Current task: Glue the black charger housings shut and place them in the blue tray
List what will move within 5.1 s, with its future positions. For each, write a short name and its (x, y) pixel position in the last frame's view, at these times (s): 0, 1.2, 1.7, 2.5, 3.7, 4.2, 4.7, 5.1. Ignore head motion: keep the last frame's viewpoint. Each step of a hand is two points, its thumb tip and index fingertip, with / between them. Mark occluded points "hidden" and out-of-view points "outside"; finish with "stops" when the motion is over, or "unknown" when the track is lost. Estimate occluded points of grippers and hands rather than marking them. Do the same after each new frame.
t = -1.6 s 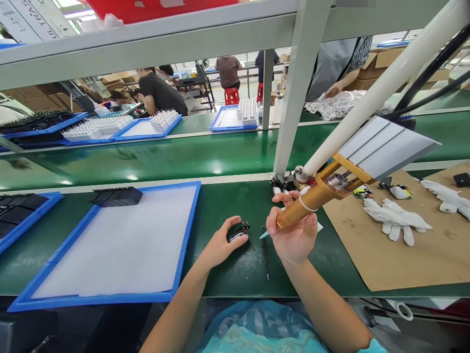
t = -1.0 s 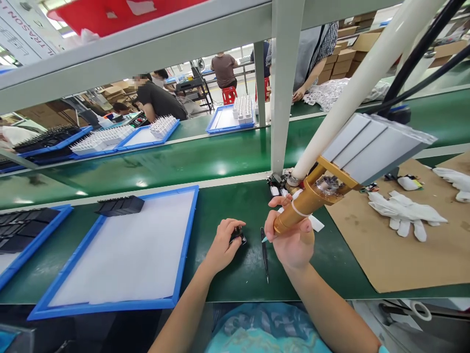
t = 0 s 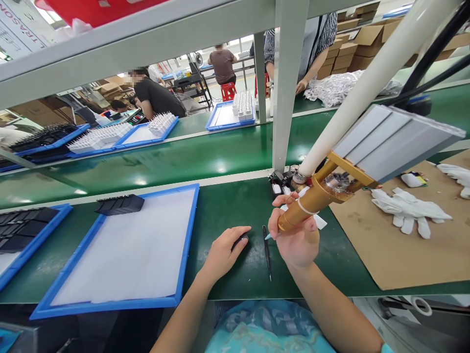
gold glue dispenser with blue nozzle: (320, 194) (321, 189) (326, 181) (344, 187) (350, 192) (350, 191) (317, 189) (316, 186)
black charger housing: (239, 241) (227, 244) (225, 237) (215, 224) stops
black charger housing: hidden hidden hidden (277, 189) (244, 234) (248, 229) (253, 231) (250, 238)
left hand: (244, 239)/(250, 229) (220, 231)/(235, 220) (222, 230)/(223, 214) (275, 206)/(258, 176) (256, 252)/(253, 214) (252, 238)/(250, 213) (257, 238)/(251, 229) (256, 244)/(250, 232)
right hand: (310, 216)/(291, 199) (313, 210)/(297, 194) (338, 201)/(305, 190) (361, 204)/(327, 195) (359, 211)/(325, 200) (358, 210)/(323, 201) (308, 211)/(291, 195) (300, 210)/(282, 191)

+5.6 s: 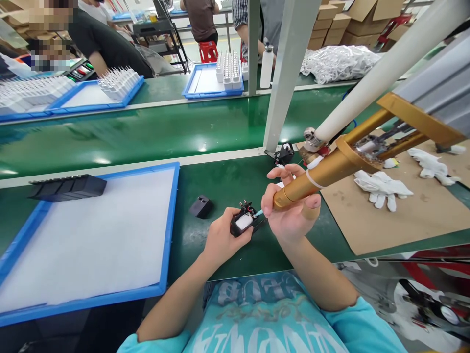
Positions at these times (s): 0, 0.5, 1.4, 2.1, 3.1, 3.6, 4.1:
gold glue dispenser with blue nozzle: (334, 165) (325, 169) (355, 173) (355, 179) (358, 173) (363, 173) (360, 175)
black charger housing: (201, 207) (201, 207) (201, 207) (201, 207) hidden hidden (208, 236)
black charger housing: (243, 221) (244, 223) (237, 213) (240, 216) (204, 205) (194, 201) (227, 231)
left hand: (248, 227)/(242, 216) (252, 227)/(245, 216) (246, 219)/(240, 201) (248, 210)/(247, 208) (217, 209)/(216, 198) (213, 207)/(207, 190) (184, 227)/(207, 200)
right hand: (317, 193)/(286, 171) (304, 200)/(274, 172) (347, 198)/(309, 174) (362, 210)/(326, 186) (356, 205)/(329, 182) (359, 206)/(330, 178) (358, 205)/(330, 176)

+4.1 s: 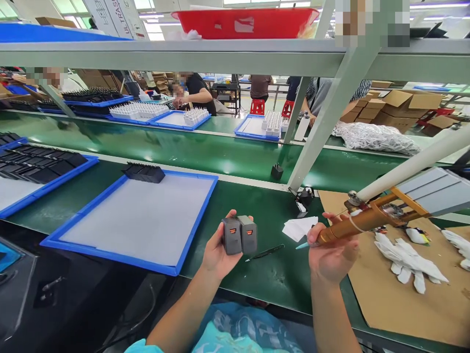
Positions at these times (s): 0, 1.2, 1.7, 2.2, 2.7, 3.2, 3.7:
gold glue dispenser with blue nozzle: (363, 220) (368, 218) (370, 217) (368, 218) (368, 220) (347, 227) hidden
black charger housing: (232, 235) (226, 240) (228, 217) (218, 225) (202, 222) (177, 190) (163, 173)
black charger housing: (248, 235) (241, 236) (236, 224) (233, 233) stops
left hand: (221, 219)/(237, 209) (218, 232)/(227, 215) (236, 226)/(237, 211) (224, 236)/(224, 209) (186, 221)/(202, 211) (183, 196)/(177, 182) (173, 179)/(171, 164)

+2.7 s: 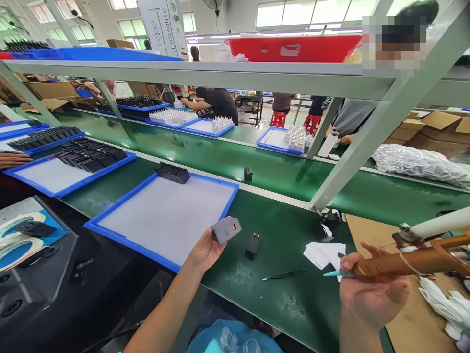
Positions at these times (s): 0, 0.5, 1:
gold glue dispenser with blue nozzle: (422, 261) (394, 265) hidden
black charger housing: (225, 229) (202, 194) (189, 175)
left hand: (211, 227)/(225, 218) (207, 200)/(202, 186) (197, 182)/(197, 167)

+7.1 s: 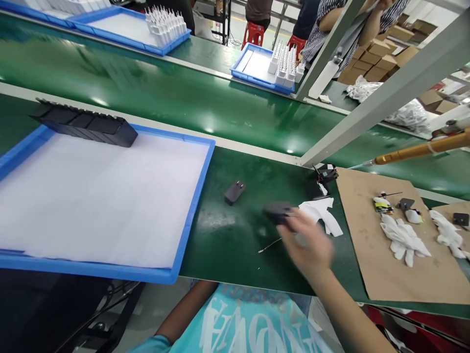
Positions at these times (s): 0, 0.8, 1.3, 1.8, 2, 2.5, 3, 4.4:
black charger housing: (279, 213) (277, 219) (283, 243) (281, 260) (278, 257) (284, 244) (273, 243) (273, 239)
right hand: (283, 225)/(284, 214) (282, 230)/(287, 214) (297, 240)/(277, 239) (291, 248)/(262, 257) (290, 246)/(260, 260) (296, 251)/(292, 235) (284, 242)/(278, 236) (292, 242)/(283, 233)

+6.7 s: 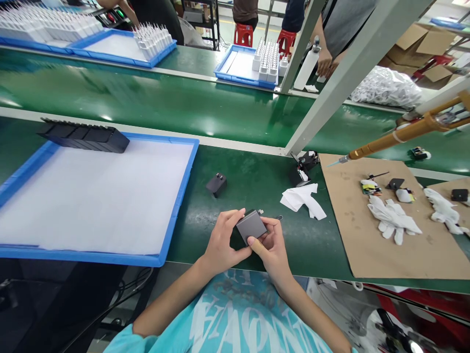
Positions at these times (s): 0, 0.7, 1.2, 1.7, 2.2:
black charger housing: (251, 227) (249, 226) (247, 229) (239, 223) (236, 222)
left hand: (248, 239)/(245, 211) (246, 238)/(236, 206) (247, 235)/(249, 217) (234, 219)/(233, 214) (231, 221)/(228, 214)
right hand: (251, 237)/(259, 221) (273, 228)/(260, 220) (253, 242)/(256, 221) (259, 244)/(260, 230) (256, 243)/(255, 230)

